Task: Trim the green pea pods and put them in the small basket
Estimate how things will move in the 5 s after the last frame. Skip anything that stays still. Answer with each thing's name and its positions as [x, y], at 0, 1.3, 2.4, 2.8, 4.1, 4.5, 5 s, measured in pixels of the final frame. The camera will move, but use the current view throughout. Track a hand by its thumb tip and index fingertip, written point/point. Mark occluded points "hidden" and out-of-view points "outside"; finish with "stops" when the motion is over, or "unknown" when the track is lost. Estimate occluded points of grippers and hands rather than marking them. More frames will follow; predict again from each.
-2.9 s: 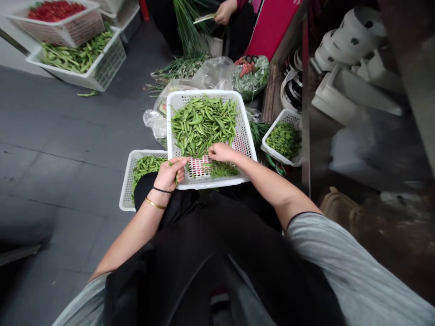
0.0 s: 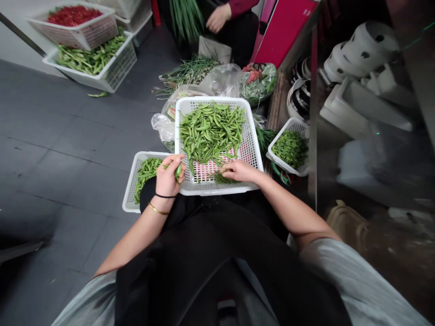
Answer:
bunch of green pea pods: [177, 171] [207, 184] [197, 177] [193, 177] [211, 168] [207, 179] [200, 178]
green pea pod: hidden hidden hidden hidden [225, 166] [222, 176] [214, 167]
left hand: [185, 160]/[186, 157] [220, 174]/[216, 176] [210, 165]/[206, 169] [204, 166]/[205, 165] [226, 173]/[222, 168] [226, 170]/[224, 171] [213, 161]/[208, 164]
right hand: [221, 174]/[222, 175] [220, 172]/[222, 176] [232, 175]/[232, 174] [218, 161]/[217, 161] [226, 161]/[226, 162] [221, 159]/[223, 162] [234, 165]/[235, 164]

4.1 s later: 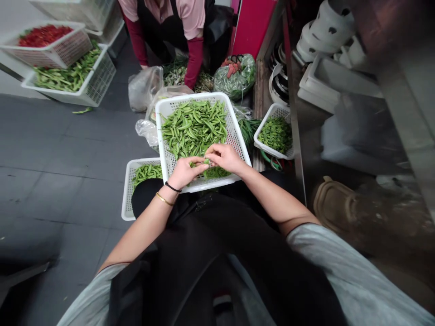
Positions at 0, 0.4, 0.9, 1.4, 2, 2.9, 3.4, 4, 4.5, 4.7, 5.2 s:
bunch of green pea pods: [194, 166] [188, 176] [183, 177] [188, 175] [171, 178] [188, 166] [185, 165] [182, 176] [176, 162] [173, 164] [165, 168]
green pea pod: [207, 161] [203, 171] [195, 164] [199, 170] hidden hidden hidden hidden hidden hidden hidden
green pea pod: hidden hidden hidden hidden hidden [202, 169] [194, 156] [195, 170] [193, 161] [193, 171] hidden
left hand: [208, 168]/[206, 164] [204, 165]/[205, 167] [193, 158]/[190, 162] [200, 170]/[195, 172] [183, 164]/[177, 170] [203, 160]/[197, 166] [197, 150]/[194, 154] [199, 165]/[198, 165] [189, 159]/[185, 156] [197, 172]/[195, 166] [168, 150]/[172, 156]
right hand: [207, 156]/[207, 158] [200, 155]/[203, 157] [214, 159]/[216, 157] [207, 166]/[208, 170] [213, 157]/[213, 155] [202, 158]/[200, 159] [199, 161]/[201, 167] [199, 157]/[200, 161] [204, 163]/[204, 160] [201, 170]/[205, 172] [218, 166]/[219, 164]

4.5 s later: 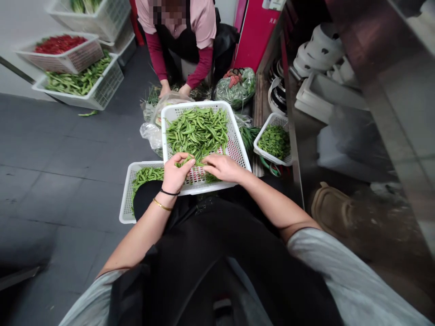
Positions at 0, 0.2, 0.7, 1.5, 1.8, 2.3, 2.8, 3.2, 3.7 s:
bunch of green pea pods: [181, 163] [178, 165] [170, 169] [193, 182] [192, 187] [181, 168] [189, 174] [171, 171] [194, 176]
green pea pod: [197, 163] [197, 172] hidden hidden hidden hidden hidden hidden hidden
green pea pod: hidden hidden hidden [201, 181] [202, 182] [199, 169] hidden hidden hidden
left hand: [194, 160]/[190, 158] [200, 174]/[199, 168] [174, 152]/[177, 157] [207, 171]/[204, 174] [204, 173]/[201, 176] [193, 164]/[190, 166] [201, 173]/[197, 172] [173, 158]/[177, 163] [206, 173]/[201, 174]
right hand: [207, 165]/[208, 162] [204, 172]/[207, 174] [219, 170]/[221, 167] [205, 170]/[210, 171] [207, 173]/[211, 175] [208, 172]/[211, 172] [207, 173]/[209, 177] [220, 158]/[222, 157] [205, 179]/[211, 179]

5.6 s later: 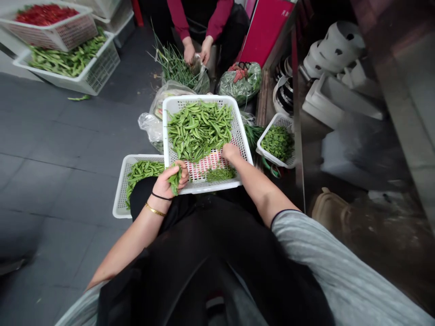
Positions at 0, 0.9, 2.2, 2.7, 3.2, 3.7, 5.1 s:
bunch of green pea pods: [175, 179] [195, 196] [188, 191] [170, 175] [172, 181] [191, 191] [178, 180]
green pea pod: hidden [204, 195] [207, 180] [180, 173] [180, 179] hidden hidden
green pea pod: hidden hidden hidden hidden [209, 153] [203, 199] [206, 184]
left hand: [181, 168]/[184, 168] [209, 186]/[206, 188] [204, 187]/[197, 186] [181, 164]/[178, 167] [181, 170]/[181, 173] [206, 188]/[201, 180] [198, 187]/[196, 177]
right hand: [223, 154]/[226, 151] [214, 185]/[217, 189] [213, 172]/[219, 181] [217, 173]/[223, 177] [212, 146]/[210, 150] [213, 183]/[208, 179] [210, 180]/[216, 185]

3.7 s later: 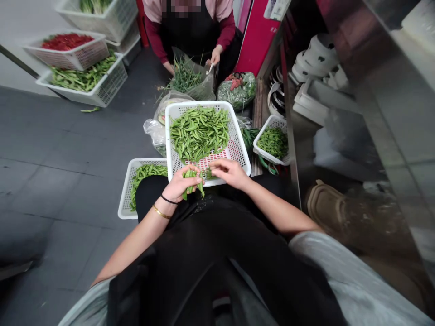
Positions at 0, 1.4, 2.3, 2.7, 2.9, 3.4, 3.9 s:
bunch of green pea pods: [190, 182] [179, 172] hidden hidden hidden hidden hidden
green pea pod: [201, 188] [204, 176] hidden hidden hidden hidden hidden
green pea pod: hidden hidden hidden hidden [208, 163] [197, 178] [201, 183]
right hand: [210, 174]/[206, 171] [207, 171]/[214, 177] [212, 150]/[215, 154] [217, 149]/[225, 154] [202, 169]/[212, 173] [205, 180]/[208, 185] [204, 190]/[207, 196]

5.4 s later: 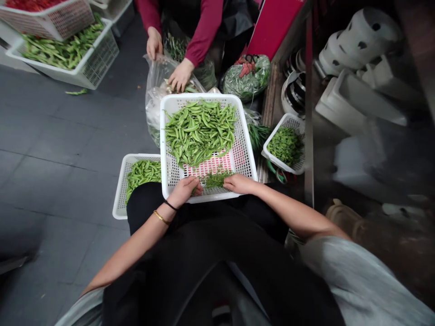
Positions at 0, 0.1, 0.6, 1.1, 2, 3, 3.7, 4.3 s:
large white perforated basket: [206, 146] [206, 147] [210, 157] stops
green pea pod: hidden hidden hidden hidden [206, 208] [204, 192] [188, 196] [199, 198]
left hand: [203, 180]/[200, 189] [203, 181]/[199, 190] [199, 182]/[199, 186] [209, 186]/[207, 188] [207, 211]/[215, 205] [207, 191]/[202, 191] [197, 194]/[195, 191] [214, 204]/[212, 205]
right hand: [223, 185]/[228, 189] [223, 186]/[228, 190] [226, 187]/[227, 187] [219, 161]/[219, 158] [217, 195]/[219, 192] [211, 199]/[213, 206] [215, 165]/[212, 162] [218, 195]/[218, 198]

